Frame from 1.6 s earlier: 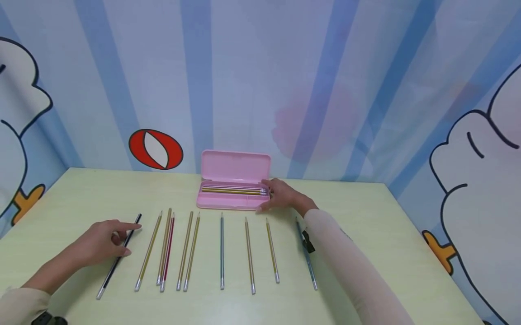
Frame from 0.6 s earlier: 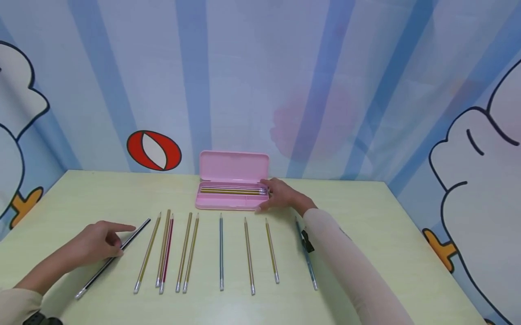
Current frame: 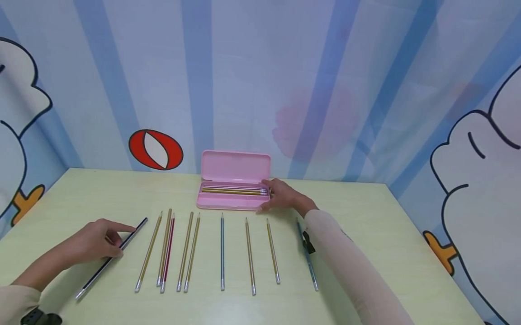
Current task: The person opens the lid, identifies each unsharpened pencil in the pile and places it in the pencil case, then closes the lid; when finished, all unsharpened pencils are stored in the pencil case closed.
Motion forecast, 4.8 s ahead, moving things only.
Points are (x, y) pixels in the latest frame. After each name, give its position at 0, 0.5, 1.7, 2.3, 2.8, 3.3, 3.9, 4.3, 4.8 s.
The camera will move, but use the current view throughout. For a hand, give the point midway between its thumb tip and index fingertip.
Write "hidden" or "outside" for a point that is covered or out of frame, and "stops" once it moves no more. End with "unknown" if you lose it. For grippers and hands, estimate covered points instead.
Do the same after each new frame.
dark striped unsharpened pencil: (112, 257) (118, 252) (177, 213) (197, 204) (203, 204) (205, 201) (205, 196) (206, 188) (209, 183)
left hand: (139, 235) (144, 228) (195, 200) (210, 194) (208, 195) (208, 195) (207, 191) (208, 190) (209, 186)

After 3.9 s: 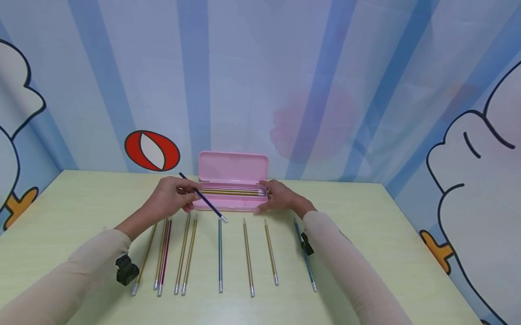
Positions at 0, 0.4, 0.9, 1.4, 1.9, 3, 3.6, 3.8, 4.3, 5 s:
dark striped unsharpened pencil: (203, 197) (203, 189) (207, 185) (199, 192) (207, 187) (234, 188) stops
left hand: (205, 192) (206, 191) (207, 188) (210, 188) (217, 186) (234, 187) stops

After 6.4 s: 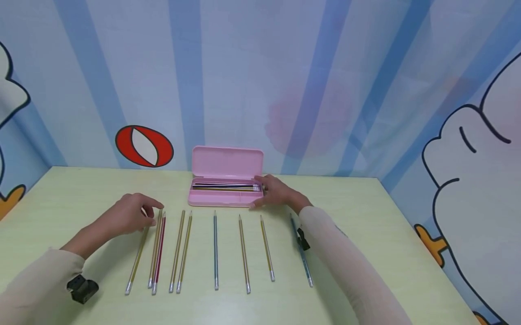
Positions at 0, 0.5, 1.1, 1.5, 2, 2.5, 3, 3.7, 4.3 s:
left hand: (167, 213) (169, 222) (173, 224) (173, 224) (170, 232) (168, 238) (169, 239) (170, 239) (176, 239)

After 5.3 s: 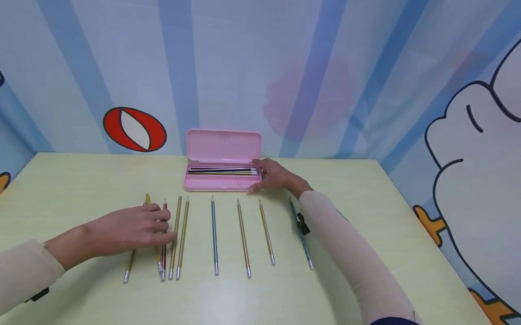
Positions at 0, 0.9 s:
yellow unsharpened pencil: (155, 233) (170, 192)
left hand: (170, 232) (187, 191)

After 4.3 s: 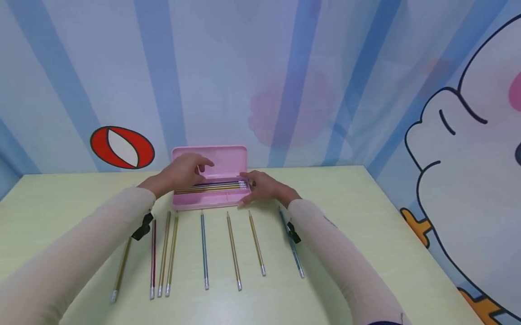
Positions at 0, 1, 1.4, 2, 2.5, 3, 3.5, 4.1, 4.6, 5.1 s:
yellow unsharpened pencil: (164, 254) (164, 254) (164, 254) (164, 254) (164, 254) (164, 254) (164, 253) (163, 251) (160, 249) (156, 237)
red pencil: (153, 255) (153, 255) (153, 255) (153, 255) (143, 259) (138, 258) stops
left hand: (214, 173) (186, 209) (181, 220) (182, 227) (179, 232) (179, 236) (179, 235) (178, 232) (174, 227) (172, 221)

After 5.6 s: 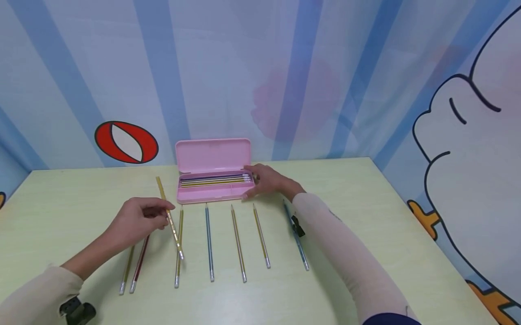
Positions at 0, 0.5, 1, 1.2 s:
yellow unsharpened pencil: (170, 218) (173, 209) (172, 197) (174, 194)
left hand: (177, 210) (180, 205) (182, 196) (184, 193)

